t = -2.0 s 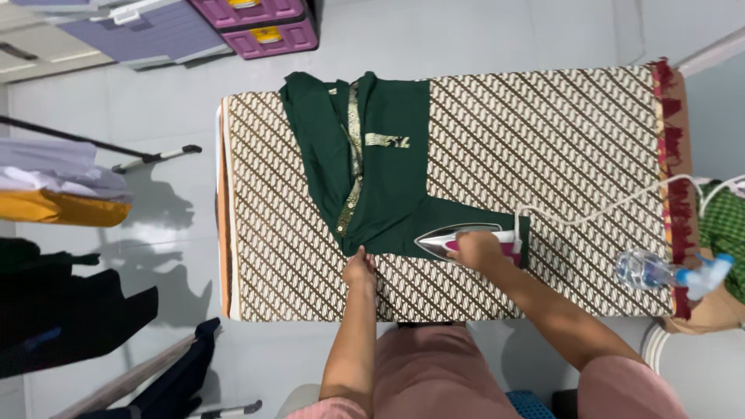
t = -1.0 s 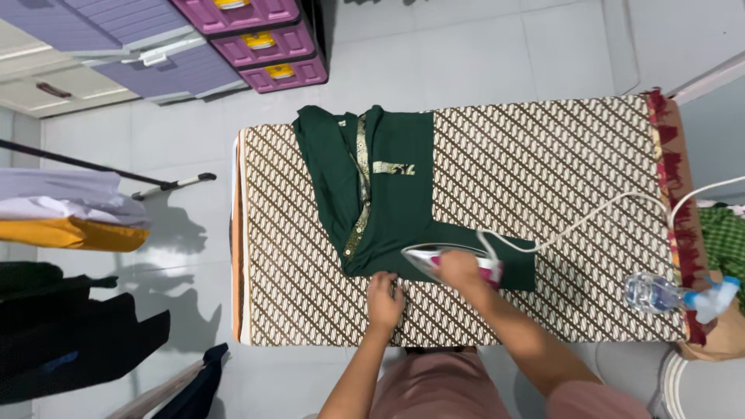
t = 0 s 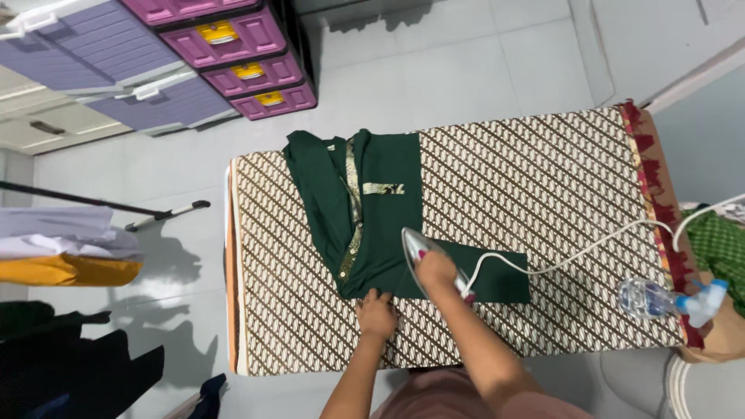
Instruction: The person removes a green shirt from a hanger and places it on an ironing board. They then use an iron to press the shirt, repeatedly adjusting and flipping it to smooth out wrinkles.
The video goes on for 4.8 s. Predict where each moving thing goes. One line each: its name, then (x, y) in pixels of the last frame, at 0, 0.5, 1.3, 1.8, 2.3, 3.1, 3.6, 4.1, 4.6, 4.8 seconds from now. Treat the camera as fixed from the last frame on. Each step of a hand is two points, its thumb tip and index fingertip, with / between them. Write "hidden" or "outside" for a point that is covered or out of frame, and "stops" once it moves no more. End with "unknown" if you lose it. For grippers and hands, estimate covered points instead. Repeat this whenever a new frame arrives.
dark green shirt with gold trim: (378, 223) (378, 223) (389, 223) (374, 226) (382, 219) (376, 225) (379, 227) (368, 238) (383, 328) (387, 290)
white and magenta iron: (433, 265) (525, 289) (469, 297) (460, 282) (509, 291) (578, 209) (571, 214) stops
left hand: (390, 306)/(389, 295) (423, 302)/(417, 291) (365, 285)/(363, 293) (357, 291)/(357, 302) (407, 286)/(409, 294) (387, 289)/(367, 283) (386, 286)/(383, 277) (329, 297)/(328, 293) (320, 295)/(304, 295) (396, 228)/(387, 225)
right hand: (414, 257)/(428, 259) (520, 275)/(530, 280) (449, 309)/(462, 302) (440, 280)/(460, 288) (498, 284)/(516, 287) (587, 208)/(596, 215) (503, 319)/(508, 282) (527, 273)/(518, 266) (559, 302)/(547, 292) (572, 311)/(559, 296)

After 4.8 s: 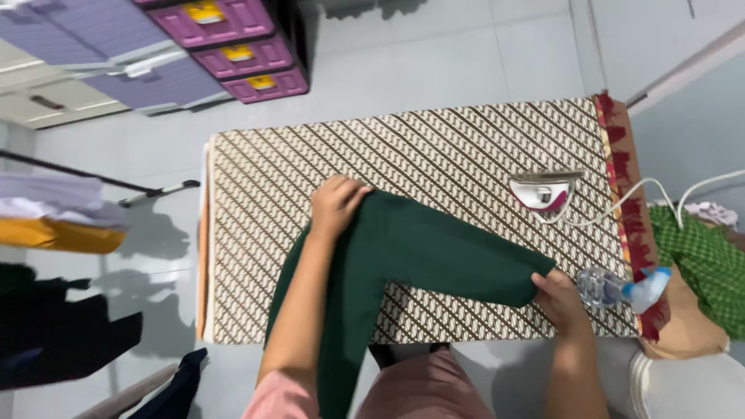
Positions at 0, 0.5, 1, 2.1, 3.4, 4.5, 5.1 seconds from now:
dark green shirt with gold trim: (367, 256) (398, 241) (386, 236) stops
white and magenta iron: (544, 192) (544, 192) (548, 192) (430, 203) (542, 236) (468, 236) (543, 221)
left hand: (367, 188)/(359, 186) (463, 225)/(466, 214) (475, 239)/(474, 220) (402, 258)/(401, 235) (403, 257)/(400, 233) (402, 260)/(398, 236) (399, 266)/(395, 242)
right hand: (537, 277)/(526, 264) (536, 241)/(538, 249) (544, 194)/(564, 192) (417, 191)/(432, 187) (536, 215)/(560, 221) (459, 226)/(475, 225) (539, 203)/(558, 212)

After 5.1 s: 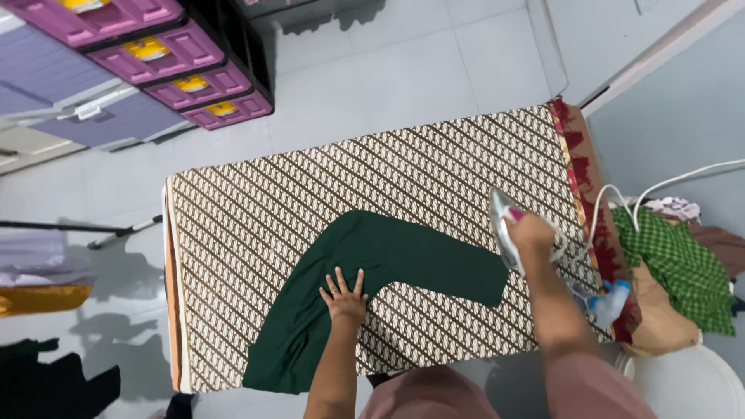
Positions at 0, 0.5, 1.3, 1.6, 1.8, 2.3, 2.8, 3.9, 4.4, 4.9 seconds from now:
dark green shirt with gold trim: (347, 268) (347, 268) (359, 266) (353, 321) (326, 324) (320, 404) outside (294, 412) (223, 418) (234, 378)
white and magenta iron: (512, 228) (518, 180) (545, 189) stops
left hand: (366, 295)/(360, 269) (365, 294)/(359, 269) (311, 300)/(304, 291) (318, 284)/(329, 277) (244, 281)/(274, 265) (261, 359)/(270, 325) (312, 358)/(347, 339) outside/(264, 368) outside/(74, 418) outside/(57, 378)
right hand: (503, 217)/(522, 224) (519, 175)/(532, 177) (433, 296)/(438, 285) (410, 307)/(412, 295) (404, 314)/(407, 300) (401, 331)/(376, 305) (429, 337)/(394, 335) outside/(373, 391) (506, 282)/(496, 265) (644, 245)/(628, 228)

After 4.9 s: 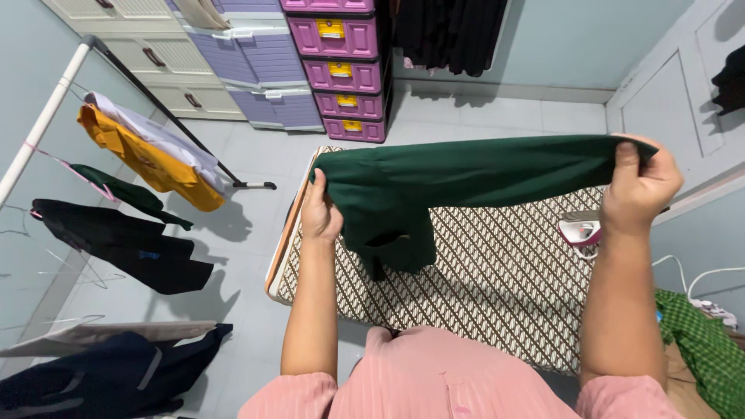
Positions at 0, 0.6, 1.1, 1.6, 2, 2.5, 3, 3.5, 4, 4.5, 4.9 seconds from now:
dark green shirt with gold trim: (402, 198) (410, 219) (426, 266) (408, 263) (408, 258) (402, 259) stops
white and magenta iron: (581, 229) (581, 229) (581, 229) (581, 229) (581, 229) (581, 229) (581, 229) (581, 229) (581, 229) (581, 229) (543, 218)
clear spray bottle with blue nozzle: (622, 328) (622, 328) (622, 328) (622, 328) (622, 328) (602, 318) (499, 295) (594, 364) (631, 291) (609, 281) (609, 281)
left hand: (316, 170)/(331, 161) (311, 179)/(313, 174) (448, 209)/(445, 204) (466, 265)/(478, 255) (494, 291)/(498, 270) (517, 361)/(532, 354) (404, 286)/(401, 271) (429, 294)/(428, 277) (443, 294)/(442, 276) (435, 295)/(437, 279) (435, 303)/(435, 274)
right hand: (624, 143)/(620, 143) (682, 225)/(675, 228) (586, 313)/(586, 322) (562, 309)/(570, 320) (556, 324)/(559, 333) (595, 307)/(621, 304) (483, 293)/(488, 285) (574, 344)/(576, 336) (626, 274)/(640, 276) (548, 259)/(569, 261) (531, 228)/(544, 234)

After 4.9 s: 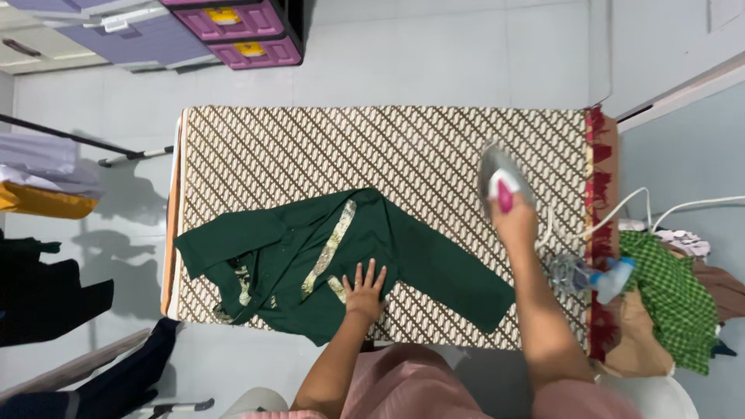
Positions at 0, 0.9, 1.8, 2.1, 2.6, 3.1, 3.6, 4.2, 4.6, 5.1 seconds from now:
white and magenta iron: (504, 189) (434, 240) (412, 249) (407, 248) (385, 200) (451, 247) (430, 308) (439, 260) (514, 278) (493, 330)
left hand: (387, 304)/(384, 267) (395, 303)/(387, 265) (344, 256)/(323, 249) (325, 245)/(322, 255) (321, 255)/(315, 257) (387, 298)/(390, 272) (391, 305)/(396, 276) (388, 308)/(393, 277) stops
right hand: (491, 198)/(508, 201) (431, 222)/(449, 228) (409, 234)/(428, 237) (403, 239)/(424, 237) (378, 192)/(397, 190) (450, 231)/(468, 236) (425, 295)/(444, 300) (432, 245)/(451, 250) (500, 265)/(519, 262) (479, 331)/(498, 324)

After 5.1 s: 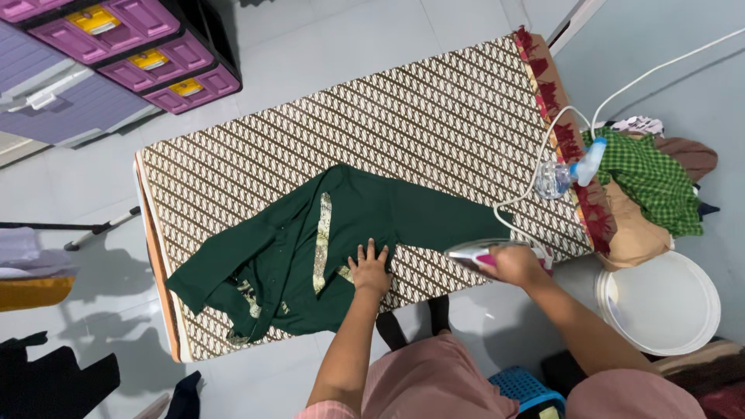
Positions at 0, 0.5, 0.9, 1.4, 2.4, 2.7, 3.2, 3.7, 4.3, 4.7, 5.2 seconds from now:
dark green shirt with gold trim: (324, 250) (324, 250) (324, 250) (324, 250) (324, 250) (324, 250) (324, 250) (324, 250) (324, 250) (314, 252) (285, 275)
white and magenta iron: (491, 258) (470, 228) (411, 229) (390, 188) (498, 234) (440, 236) (403, 212) (475, 159) (477, 114) stops
left hand: (391, 276)/(386, 245) (375, 264)/(367, 238) (376, 278)/(341, 247) (376, 286)/(341, 249) (380, 283)/(342, 246) (377, 283)/(341, 247) (376, 288)/(341, 251) (374, 295)/(339, 260) (366, 296)/(331, 264) (366, 295)/(332, 260) (370, 233)/(394, 220)
right hand: (481, 268)/(496, 256) (458, 225)/(472, 220) (396, 230)/(412, 224) (378, 185)/(395, 179) (486, 232)/(502, 228) (427, 237)/(443, 230) (389, 207)/(406, 202) (461, 150)/(482, 149) (474, 109)/(492, 107) (469, 235)/(490, 221) (417, 276)/(416, 270)

